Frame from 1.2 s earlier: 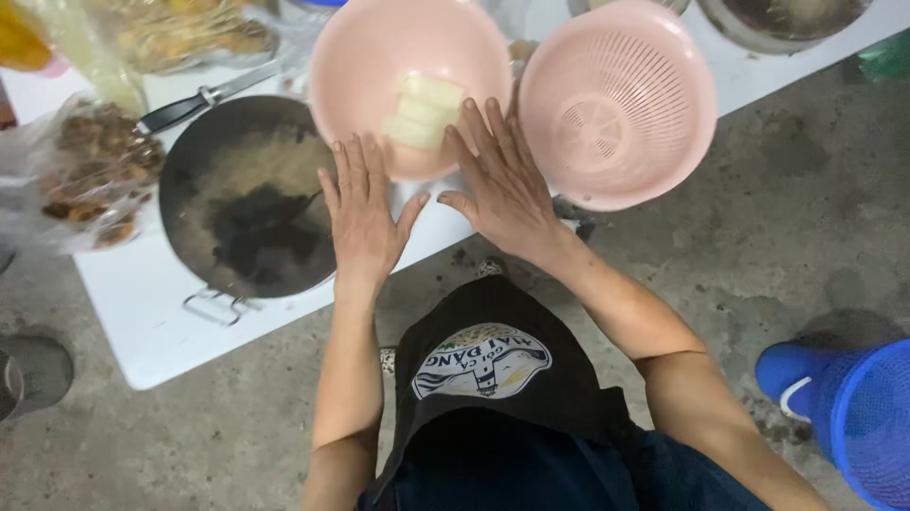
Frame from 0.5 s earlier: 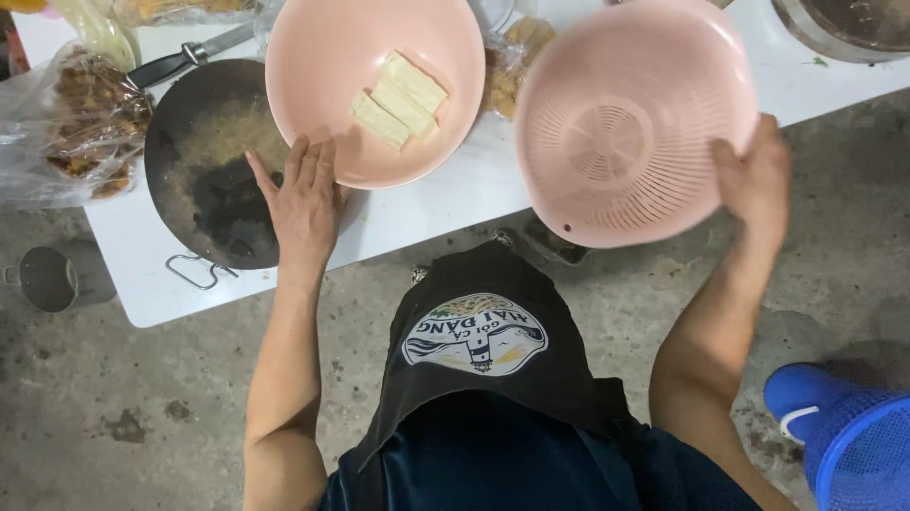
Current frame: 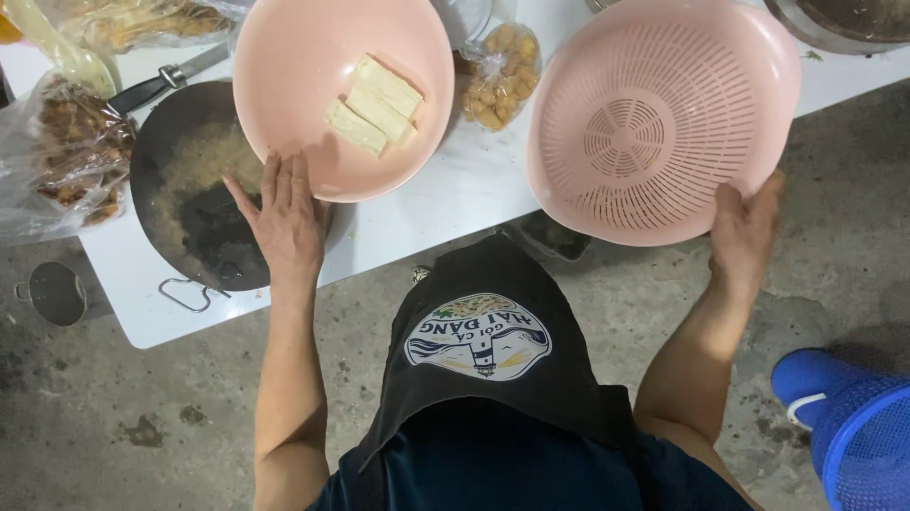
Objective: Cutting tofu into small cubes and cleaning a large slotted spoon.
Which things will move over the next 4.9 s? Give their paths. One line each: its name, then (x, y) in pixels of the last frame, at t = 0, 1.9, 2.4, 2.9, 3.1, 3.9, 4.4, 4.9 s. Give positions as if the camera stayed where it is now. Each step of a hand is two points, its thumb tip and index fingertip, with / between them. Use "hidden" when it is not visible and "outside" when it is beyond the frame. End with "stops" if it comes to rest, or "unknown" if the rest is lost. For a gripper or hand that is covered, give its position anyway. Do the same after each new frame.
pink plastic colander: (660, 119) (600, 123) (600, 123) (600, 123) (600, 123) (629, 141) (631, 147) (621, 136)
large knife with wooden handle: hidden hidden hidden (698, 152) (566, 127) (726, 227) (744, 250) (757, 261)
white tofu block: (388, 85) (388, 85) (388, 85) (388, 85) (390, 93) (397, 120) (389, 114) (183, 135)
left hand: (320, 192)/(299, 155) (481, 249)/(492, 209) (308, 157)/(285, 124) (354, 121)/(350, 81) (390, 125)/(393, 98) (394, 151)/(391, 101) (376, 134)/(400, 107) (132, 120)/(169, 98)

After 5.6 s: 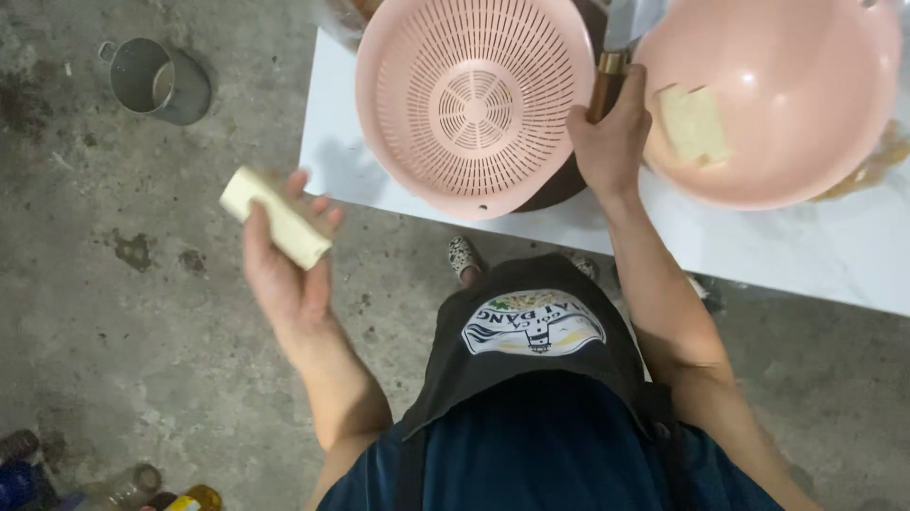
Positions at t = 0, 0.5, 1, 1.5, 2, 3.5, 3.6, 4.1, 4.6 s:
pink plastic colander: (475, 97) (456, 67) stops
large knife with wooden handle: (626, 28) (623, 90) (847, 233) (763, 306) (797, 304) (583, 72) (585, 71) (564, 96) (565, 122)
white tofu block: (276, 217) (406, 90) (406, 80) (436, 49) (448, 67) (453, 94) stops
left hand: (258, 206)/(273, 173) (374, 67)/(410, 51) (397, 52)/(426, 33) (444, 18)/outside (464, 41)/(478, 18) (510, 53)/(509, 12) (522, 36)/(541, 14) (540, 60)/(563, 51) (537, 94)/(558, 75)
right hand: (586, 108)/(619, 71) (583, 131)/(587, 105) (839, 253)/(804, 253) (749, 323)/(722, 330) (762, 354)/(782, 341) (595, 93)/(592, 75) (591, 93)/(588, 78) (575, 131)/(575, 113) (574, 151)/(553, 135)

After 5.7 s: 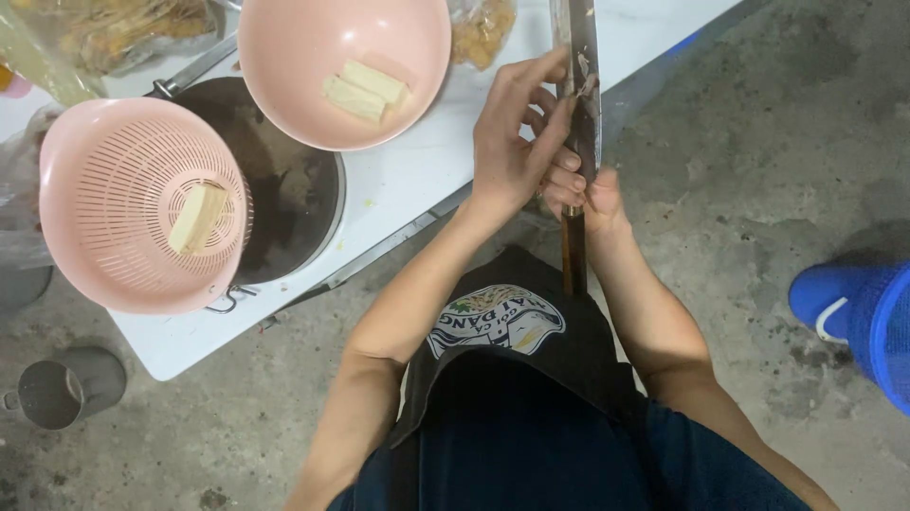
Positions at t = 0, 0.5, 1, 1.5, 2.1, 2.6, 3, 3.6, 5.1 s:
large knife with wooden handle: (579, 121) (575, 93) (600, 74) (701, 121) (654, 50) (335, 153) (326, 132) (380, 223) (501, 208)
left hand: (564, 104)/(560, 65) (568, 64)/(570, 43) (560, 86)/(559, 72) (607, 195)/(627, 145) (560, 244)/(568, 241) (393, 317)/(380, 297) (203, 370)/(177, 351) outside (61, 250)/(44, 240)
right hand: (601, 160)/(552, 124) (596, 128)/(560, 110) (622, 102)/(583, 79) (703, 134)/(700, 115) (615, 123)/(586, 129) (357, 260)/(340, 284) (336, 195)/(357, 219) (386, 250)/(383, 275) (494, 231)/(495, 247)

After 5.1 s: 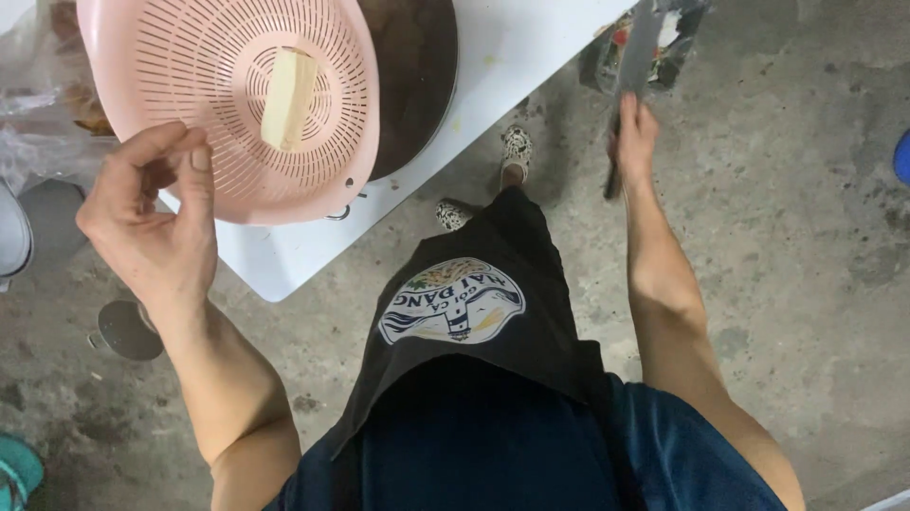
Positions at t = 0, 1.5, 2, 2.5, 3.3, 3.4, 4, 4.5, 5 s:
large knife with wooden handle: (636, 71) outside (845, 9) outside (219, 146) (225, 151) (241, 151) (264, 128) (260, 135)
white tofu block: (287, 98) (287, 98) (287, 98) (258, 101) (177, 150) (176, 160) (180, 167) (203, 139) (215, 130)
left hand: (207, 147)/(183, 137) (280, 122)/(251, 114) (319, 105)/(284, 89) (264, 97)/(248, 92) (153, 165)/(140, 123) (150, 169)/(125, 126) (147, 175)/(120, 124) (173, 158)/(147, 104) (208, 140)/(163, 106)
right hand: (627, 103)/(622, 124) outside/(754, 4) (839, 37)/(813, 64) outside/(749, 1) (320, 174)/(312, 158) (324, 177)/(319, 161) (334, 179)/(336, 163) (348, 160)/(360, 142) (339, 167)/(352, 149)

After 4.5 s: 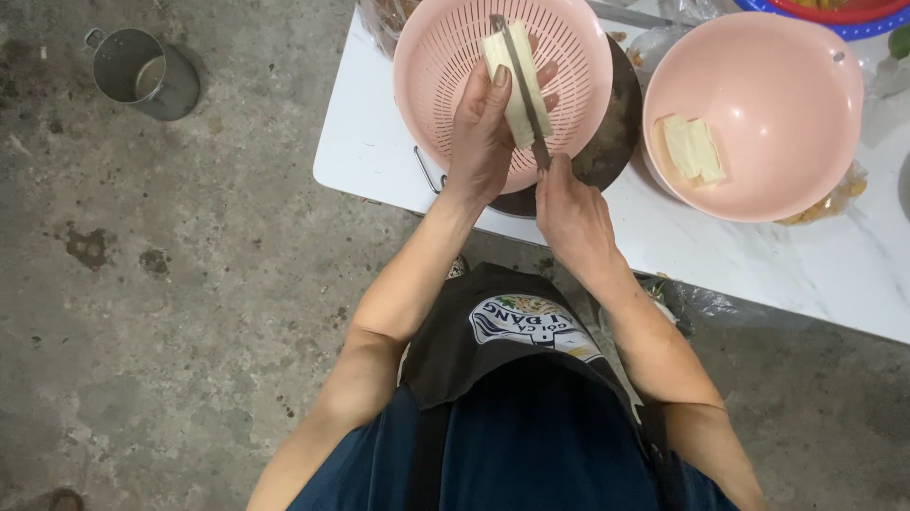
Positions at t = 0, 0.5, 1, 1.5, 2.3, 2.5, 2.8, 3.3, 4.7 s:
large knife with wooden handle: (529, 114) (534, 116) (583, 112) (558, 137) (548, 140) (544, 131) (552, 125) (541, 142) (534, 135)
white tofu block: (516, 84) (511, 85) (493, 97) (475, 110) (470, 106) (473, 109) (468, 110) (470, 105) (472, 95)
left hand: (502, 74)/(515, 40) (511, 86)/(502, 44) (499, 93)/(508, 57) (486, 110)/(502, 78) (483, 105)/(497, 68) (487, 108)/(503, 72) (485, 103)/(499, 86) (490, 102)/(504, 87) (480, 93)/(493, 76)
right hand: (539, 176)/(556, 178) (544, 175)/(558, 176) (608, 161)/(621, 162) (590, 181)/(604, 178) (581, 181)/(602, 188) (578, 178)/(598, 184) (579, 174)/(601, 183) (571, 190)/(593, 198) (560, 190)/(581, 201)

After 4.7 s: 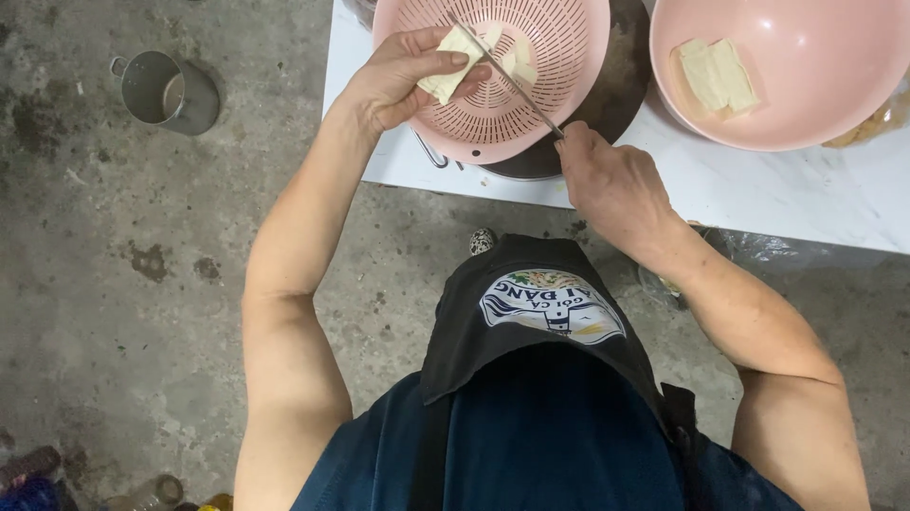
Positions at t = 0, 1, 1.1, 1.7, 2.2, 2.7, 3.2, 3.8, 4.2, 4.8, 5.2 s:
large knife with wooden handle: (523, 97) (528, 94) (521, 94) (510, 117) (510, 106) (497, 111) (495, 98) (697, 50) outside outside outside
white tofu block: (449, 65) (446, 64) (445, 62) (451, 65) (449, 73) (438, 62) (445, 37) hidden hidden hidden hidden
left hand: (462, 61)/(476, 40) (461, 74)/(471, 50) (456, 72)/(469, 40) (455, 68)/(475, 27) (456, 71)/(474, 20) (448, 74)/outside (450, 65)/outside outside (771, 90)/(805, 63) (708, 126)/(741, 86) (726, 106)/(761, 75)
right hand: (558, 152)/(583, 160) (559, 149)/(579, 154) (556, 153)/(578, 157) (545, 169)/(568, 177) (546, 155)/(561, 157) (536, 168)/(558, 173) (537, 149)/(547, 147) (686, 82)/(688, 93) outside/(905, 180) outside outside

